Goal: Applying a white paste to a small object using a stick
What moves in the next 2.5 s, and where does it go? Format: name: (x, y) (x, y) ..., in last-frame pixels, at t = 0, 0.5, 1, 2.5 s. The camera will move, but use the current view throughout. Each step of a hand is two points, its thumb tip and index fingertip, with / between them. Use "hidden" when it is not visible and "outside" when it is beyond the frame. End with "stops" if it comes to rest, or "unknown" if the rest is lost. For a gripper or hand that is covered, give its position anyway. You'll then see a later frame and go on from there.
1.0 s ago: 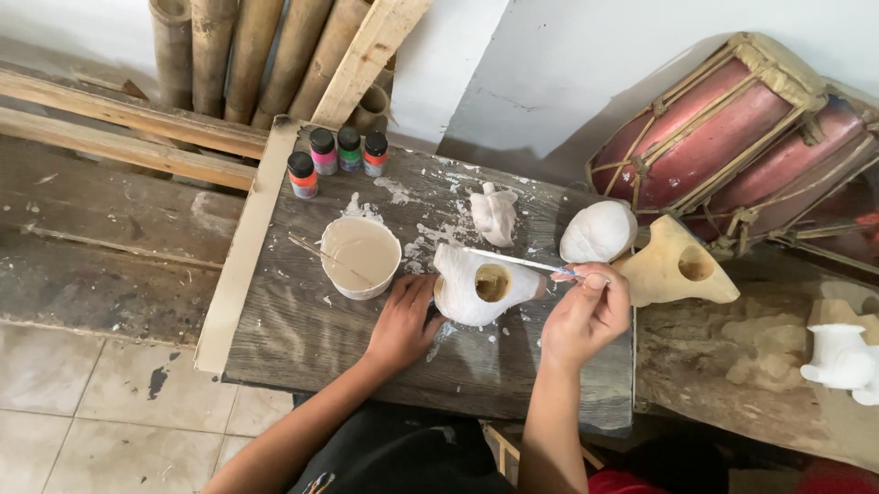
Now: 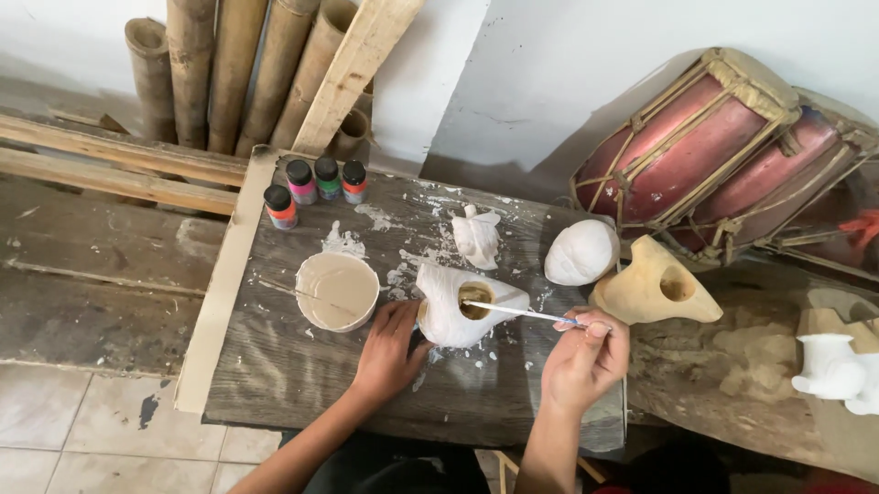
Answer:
white-coated torso figurine: (464, 306) (464, 298) (471, 280) (475, 272)
thin white applicator stick: (523, 313) (519, 301) (529, 283) (353, 298)
left hand: (430, 342)/(420, 303) (441, 343)/(422, 301) (452, 336)/(425, 294) (426, 328)/(411, 298)
right hand: (600, 327)/(585, 327) (589, 301)/(568, 304) (593, 287)/(573, 288) (367, 303)/(356, 295)

